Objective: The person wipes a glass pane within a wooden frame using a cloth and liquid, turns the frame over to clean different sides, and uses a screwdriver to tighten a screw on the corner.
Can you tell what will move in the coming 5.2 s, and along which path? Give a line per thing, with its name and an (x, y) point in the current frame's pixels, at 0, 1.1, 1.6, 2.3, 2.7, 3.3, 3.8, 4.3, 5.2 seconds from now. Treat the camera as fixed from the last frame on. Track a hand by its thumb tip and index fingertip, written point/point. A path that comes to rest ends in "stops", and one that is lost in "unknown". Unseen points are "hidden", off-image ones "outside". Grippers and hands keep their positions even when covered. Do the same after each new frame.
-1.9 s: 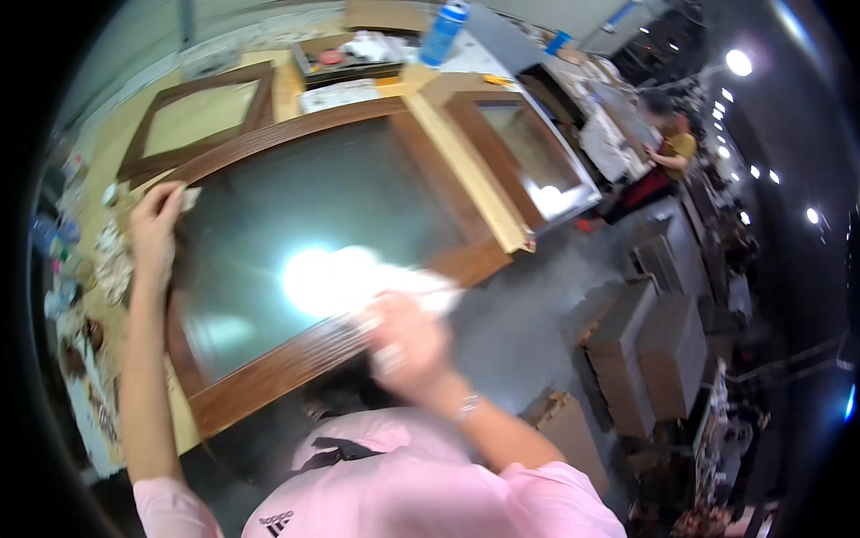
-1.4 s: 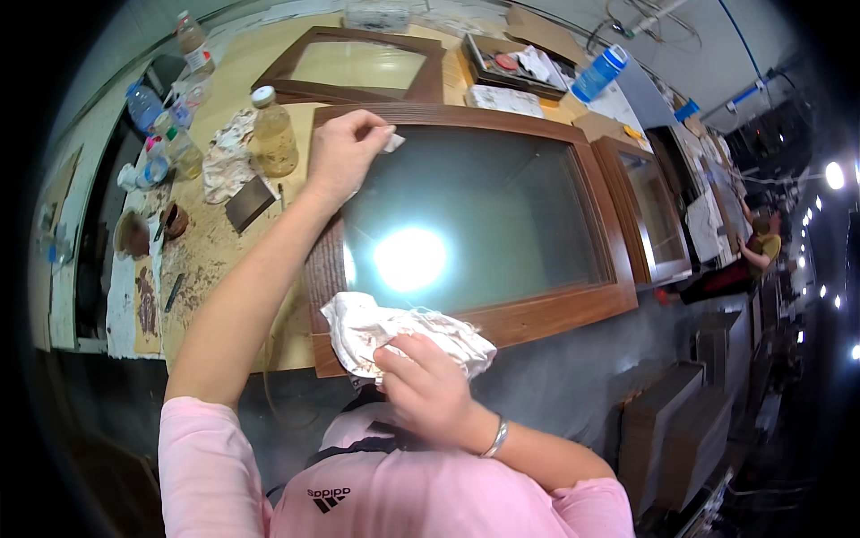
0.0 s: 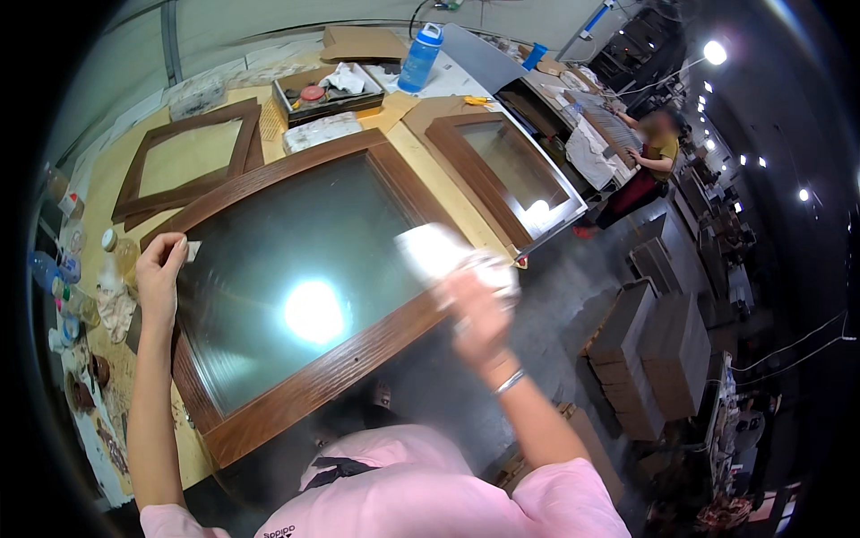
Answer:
large wooden frame with glass pane: (302, 276) (325, 264) (325, 264) (326, 263) (323, 265) (320, 266) (320, 266) (324, 264) (326, 261)
stained white cloth: (457, 265) (440, 197) (434, 192) (433, 191) (416, 167) (416, 170) (415, 170) (423, 186) (430, 192)
left hand: (183, 242)/(186, 244) (172, 252)/(177, 255) stops
right hand: (462, 300)/(450, 282) (439, 216)/(439, 206) (435, 216)/(439, 204) (436, 216)/(440, 203) (418, 183)/(415, 176) (418, 184)/(418, 176) (418, 186)/(416, 177) (432, 216)/(421, 193) (435, 218)/(425, 191)

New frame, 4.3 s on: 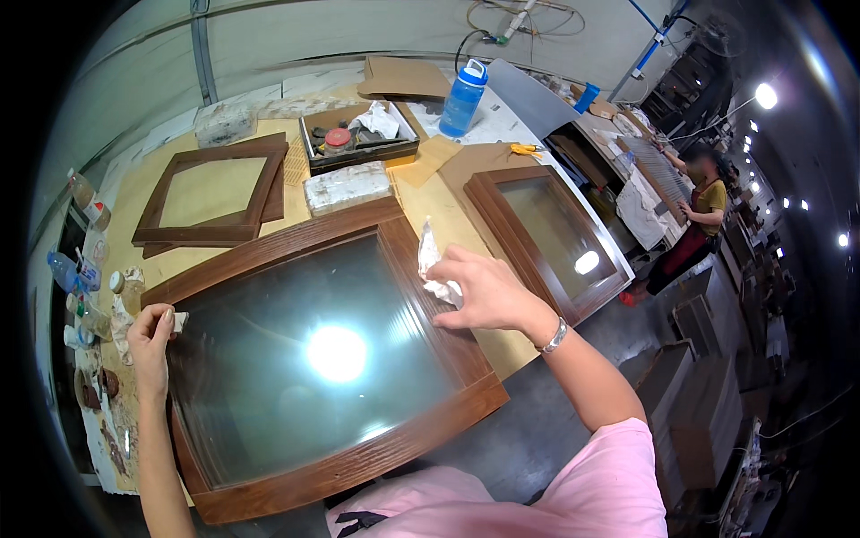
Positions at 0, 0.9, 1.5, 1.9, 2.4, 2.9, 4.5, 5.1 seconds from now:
large wooden frame with glass pane: (316, 355) (318, 352) (319, 353) (316, 354) (315, 355) (309, 359) (337, 343) (345, 357)
stained white cloth: (435, 272) (443, 279) (444, 280) (446, 282) (453, 287) (459, 291) (468, 261) (478, 267)
small pale sandpaper piece: (179, 321) (178, 321) (179, 321) (178, 320) (181, 319) (184, 317) (151, 441) (149, 437)
left hand: (167, 313)/(172, 316) (165, 312)/(170, 315) (166, 310)/(171, 315) (165, 312)/(171, 314) (168, 308)/(172, 311) (173, 308)/(178, 311) (138, 430)/(147, 435) (174, 433)/(170, 427)
right hand: (442, 311)/(433, 279) (446, 313)/(438, 277) (449, 311)/(440, 277) (447, 312)/(439, 275) (447, 318)/(436, 274) (448, 319)/(441, 277) (466, 283)/(470, 270) (466, 290)/(476, 273)

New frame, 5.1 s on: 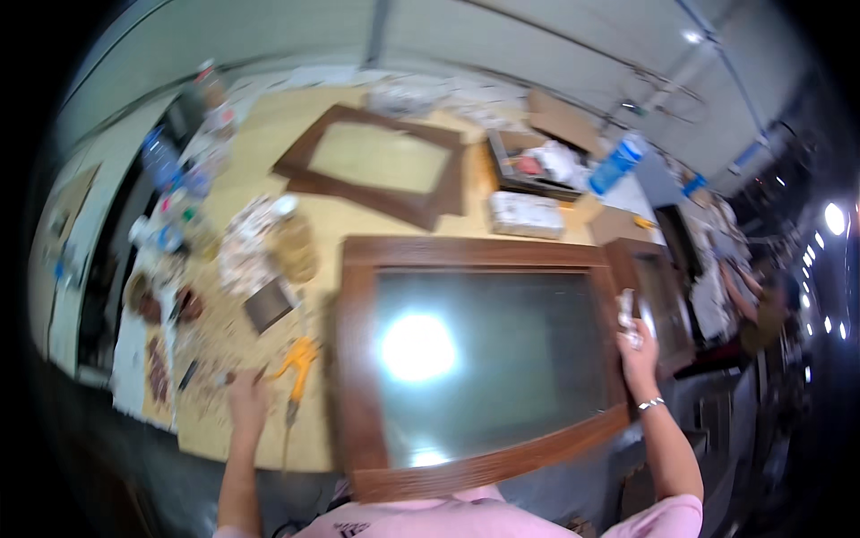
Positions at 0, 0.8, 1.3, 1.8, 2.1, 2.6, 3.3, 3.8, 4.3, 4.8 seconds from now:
large wooden frame with glass pane: (490, 360) (483, 353) (484, 352) (481, 352) (476, 351) (475, 350) (470, 351) (466, 351) (472, 349) (473, 340)
stained white cloth: (629, 320) (612, 325) (612, 324) (610, 321) (613, 329) (616, 358) (618, 357) (622, 358) (625, 357) (632, 354)
thin dark metal blade: (262, 377) (538, 246) (543, 246) (559, 256) (609, 329) (609, 334) (588, 255) (377, 220) (380, 251) (239, 321)
left hand: (257, 383)/(255, 376) (534, 246)/(537, 243) (530, 244)/(533, 240) (545, 259)/(548, 254) (593, 324)/(601, 321) (591, 329)/(598, 326) (568, 250)/(568, 249) (374, 228)/(371, 221) (359, 249)/(359, 246) (240, 328)/(238, 320)
right hand: (617, 335)/(624, 324) (597, 338)/(609, 329) (596, 340)/(605, 329) (600, 336)/(604, 328) (606, 344)/(601, 344) (608, 374)/(604, 380) (612, 373)/(607, 380) (618, 374)/(618, 385) (624, 370)/(623, 385) (641, 366)/(635, 370)

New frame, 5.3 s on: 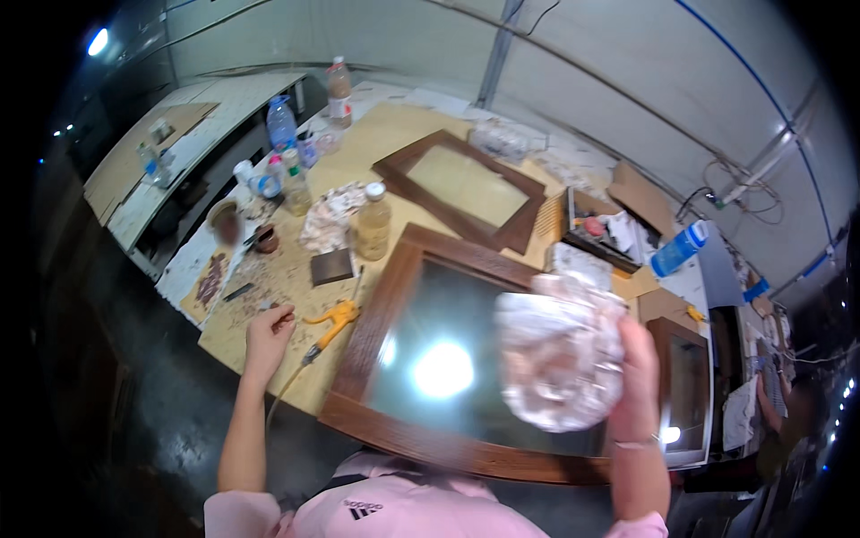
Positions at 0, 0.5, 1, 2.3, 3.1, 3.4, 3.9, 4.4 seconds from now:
stained white cloth: (559, 352) (409, 304) (350, 283) (324, 272) (336, 297) (348, 292) (356, 281) (357, 282)
thin dark metal blade: (282, 320) (251, 334) hidden hidden hidden hidden hidden hidden
white-capped bottle of yellow liquid: (372, 225) (372, 225) (372, 225) (372, 225) (372, 225) (372, 225) (399, 221) (399, 212)
left hand: (299, 324)/(298, 309) (373, 288)/(370, 285) (326, 247)/(322, 248) (317, 276)/(317, 282) (338, 290)/(343, 275) (349, 290)/(358, 275) (349, 256)/(358, 246) (353, 251)/(362, 236)
right hand: (625, 316)/(597, 307) (441, 238)/(418, 250) (370, 268)/(389, 244) (351, 283)/(354, 271) (353, 277)/(353, 272) (363, 263)/(361, 256) (390, 212)/(405, 210) (372, 237)/(376, 227)

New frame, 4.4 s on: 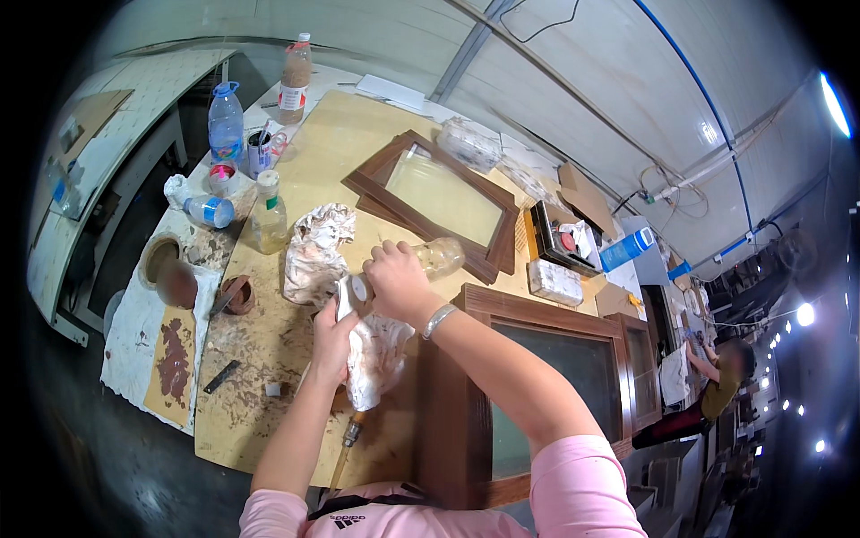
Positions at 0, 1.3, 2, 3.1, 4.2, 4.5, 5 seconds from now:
large wooden frame with glass pane: (544, 397) (544, 397) (544, 403) (555, 403) (559, 403) stops
stained white cloth: (374, 350) (380, 362) (449, 288) (472, 331) (476, 340) (467, 357) (481, 333)
white-capped bottle of yellow liquid: (417, 265) (400, 260) (431, 271) stops
left hand: (358, 314)/(361, 291) (374, 348)/(384, 313) (488, 308)/(491, 295) (482, 361)/(490, 349) (470, 358)/(483, 350) (464, 360)/(478, 352) (470, 360)/(486, 353)
right hand: (375, 291)/(376, 278) (394, 254)/(404, 240) (551, 294)/(548, 312) stops

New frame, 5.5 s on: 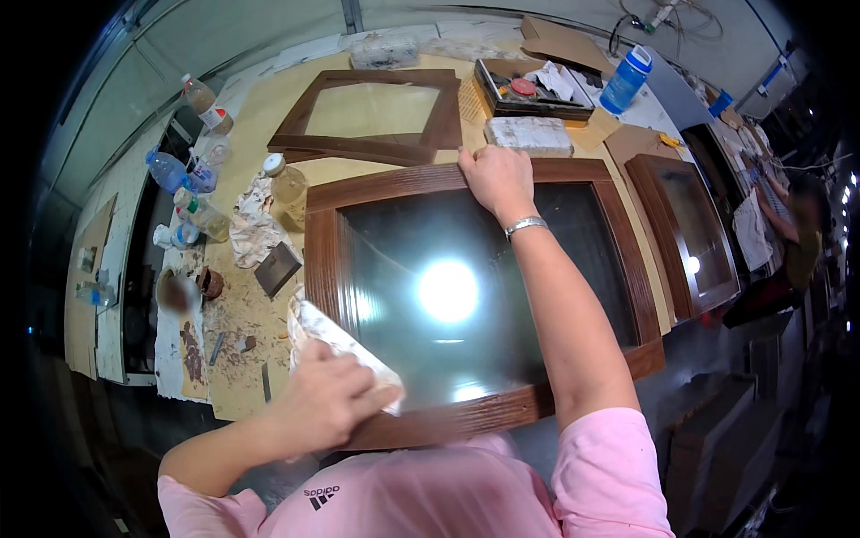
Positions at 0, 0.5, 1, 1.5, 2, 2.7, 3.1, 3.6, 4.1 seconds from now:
large wooden frame with glass pane: (484, 296) (481, 296) (486, 293) (485, 296) (487, 315) (482, 331) (460, 124) (477, 149) (484, 210)
stained white cloth: (339, 350) (350, 292) (328, 323) (306, 326) (283, 318) (256, 271) (273, 283) (284, 308) (290, 305)
left hand: (373, 407)/(399, 389) (349, 329)/(373, 304) (376, 354)/(395, 329) (310, 287)/(314, 276) (271, 267)/(275, 252) (247, 223)/(252, 210) (233, 229)/(237, 221) (270, 263)/(269, 249) (295, 284)/(297, 265)
right hand: (463, 150)/(478, 172) (458, 152)/(474, 173) (462, 152)/(477, 167) (534, 416)/(522, 383) (552, 421)/(542, 408) (613, 428)/(602, 402) (669, 112)/(697, 63) (559, 23)/(571, 34) (490, 101)/(520, 119)

